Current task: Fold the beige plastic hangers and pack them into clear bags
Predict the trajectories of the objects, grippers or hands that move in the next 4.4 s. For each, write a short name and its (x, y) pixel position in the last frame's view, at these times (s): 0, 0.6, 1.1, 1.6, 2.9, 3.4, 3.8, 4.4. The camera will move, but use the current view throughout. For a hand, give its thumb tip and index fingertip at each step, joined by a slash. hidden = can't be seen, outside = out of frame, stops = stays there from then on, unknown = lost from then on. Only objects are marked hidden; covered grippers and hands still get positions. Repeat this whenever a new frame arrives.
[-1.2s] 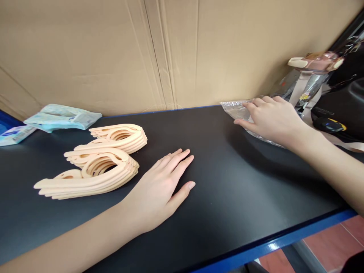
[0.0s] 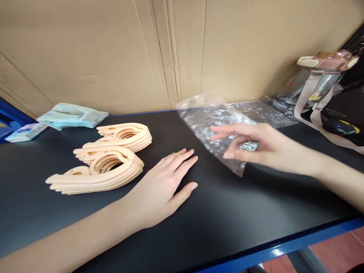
clear plastic bag: (215, 130) (184, 164) (214, 152) (220, 163) (209, 172) (209, 172) (211, 172) (209, 178)
left hand: (195, 183)/(197, 160) (194, 183)/(197, 159) (197, 206)/(215, 196) (198, 185)/(196, 157) (199, 191)/(195, 156) (195, 176)/(186, 146) (191, 180)/(186, 144) (193, 184)/(192, 149)
right hand: (228, 149)/(213, 131) (218, 165)/(207, 152) (228, 143)/(228, 132) (221, 197)/(202, 180) (223, 159)/(212, 153) (223, 139)/(217, 130) (221, 150)/(225, 146) (220, 185)/(198, 174)

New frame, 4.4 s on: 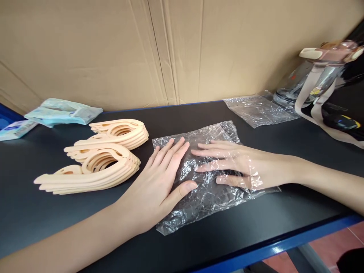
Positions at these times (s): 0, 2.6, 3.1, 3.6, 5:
clear plastic bag: (208, 176) (192, 185) stops
stack of folded beige hangers: (92, 171) (92, 171) (80, 185) (77, 186) (126, 96)
left hand: (192, 182)/(190, 145) (77, 187)/(76, 162) unknown
right hand: (219, 182)/(196, 171) (136, 183)/(111, 159) (129, 182)/(117, 172) (125, 182)/(116, 180) (155, 112)/(150, 98)

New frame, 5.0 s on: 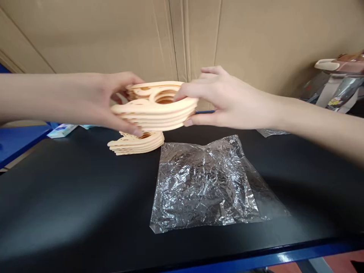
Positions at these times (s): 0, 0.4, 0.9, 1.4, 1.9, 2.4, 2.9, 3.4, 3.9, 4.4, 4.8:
clear plastic bag: (208, 184) (208, 184) (208, 184) (208, 184) (208, 184) (207, 188) (200, 188) (225, 196) (232, 199) (230, 198) (225, 195)
stack of folded beige hangers: (156, 107) (198, 121) (199, 126) (197, 126) stops
folded beige hanger: hidden hidden hidden hidden hidden (195, 119) (262, 135) (255, 161) (269, 167) (242, 168) (223, 160)
left hand: (139, 122)/(140, 93) (188, 136)/(187, 115) (187, 140)/(188, 121) (189, 138)/(194, 114) (197, 135)/(197, 116) (181, 156)/(186, 144) (158, 199)/(163, 156) (185, 197)/(188, 151) (187, 200)/(191, 157) (184, 187)/(189, 153) (176, 174)/(182, 149)
right hand: (180, 120)/(174, 108) (213, 129)/(207, 120) (211, 136)/(203, 125) (210, 135)/(200, 124) (212, 135)/(200, 116) (196, 132)/(190, 111) (268, 149)/(255, 118) (268, 177)/(245, 136) (280, 178)/(253, 141) (253, 188)/(244, 136) (242, 171)/(230, 130)

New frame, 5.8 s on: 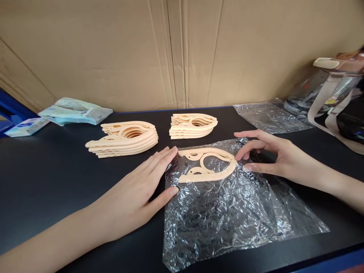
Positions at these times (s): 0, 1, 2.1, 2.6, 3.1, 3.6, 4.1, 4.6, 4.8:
folded beige hanger: (208, 165) (205, 166) (200, 167) stops
folded beige hanger: hidden hidden hidden hidden (192, 121) (271, 135) (273, 188) (256, 195) (244, 201)
left hand: (178, 187)/(178, 150) (179, 187)/(180, 150) (180, 187)/(180, 151) (175, 185)/(181, 151) (174, 182)/(179, 151) (175, 191)/(189, 164) (178, 194)/(186, 160) (176, 196)/(184, 159) (176, 198)/(185, 159)
right hand: (241, 167)/(232, 138) (231, 169)/(222, 134) (232, 162)/(224, 136) (234, 125)/(229, 111) (193, 135)/(188, 107) (270, 144)/(265, 110) (281, 199)/(263, 153) (279, 204)/(255, 160) (267, 211)/(244, 166)

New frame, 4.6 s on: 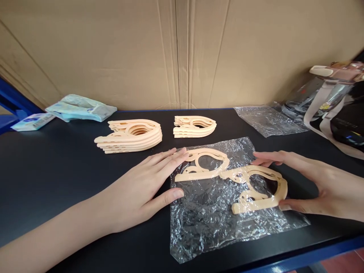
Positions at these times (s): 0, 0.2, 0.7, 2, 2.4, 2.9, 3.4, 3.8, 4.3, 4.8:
folded beige hanger: (256, 189) (245, 194) (238, 199) (212, 207) stops
folded beige hanger: hidden hidden hidden hidden (195, 122) (219, 114) (291, 167) (243, 161) (234, 163) (211, 161)
left hand: (182, 189)/(189, 155) (182, 190)/(190, 155) (185, 192)/(190, 155) (176, 181)/(191, 157) (174, 178)/(190, 153) (173, 175)/(188, 151) (173, 172)/(186, 148) (175, 169)/(186, 147) (166, 157)/(176, 143) (167, 158)/(177, 143)
right hand: (277, 199)/(255, 158) (265, 204)/(245, 163) (268, 204)/(250, 167) (268, 139)/(255, 123) (201, 138)/(195, 109) (217, 128)/(212, 98) (294, 178)/(277, 140) (250, 175)/(241, 144) (257, 173)/(246, 143) (237, 165)/(232, 139)

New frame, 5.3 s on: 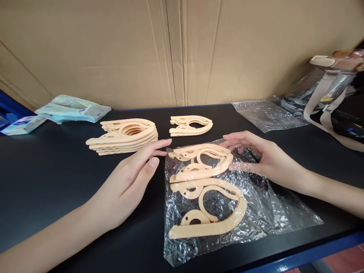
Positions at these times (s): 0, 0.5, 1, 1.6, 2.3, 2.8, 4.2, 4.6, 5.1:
folded beige hanger: hidden hidden hidden (191, 122) (215, 111) (301, 168) (241, 201) (239, 201) (213, 206)
left hand: (160, 156)/(172, 142) (159, 155)/(172, 143) (161, 156)/(173, 142) (180, 176)/(177, 143) (183, 177)/(180, 149) (189, 248)/(198, 164) (190, 253)/(197, 166) (182, 233)/(193, 164) (175, 246)/(194, 164)
right hand: (229, 168)/(222, 139) (224, 166)/(216, 141) (224, 167)/(217, 141) (211, 129)/(205, 105) (212, 128)/(206, 89) (292, 182)/(277, 133) (265, 220)/(234, 166) (271, 199)/(246, 156) (249, 208)/(231, 166)

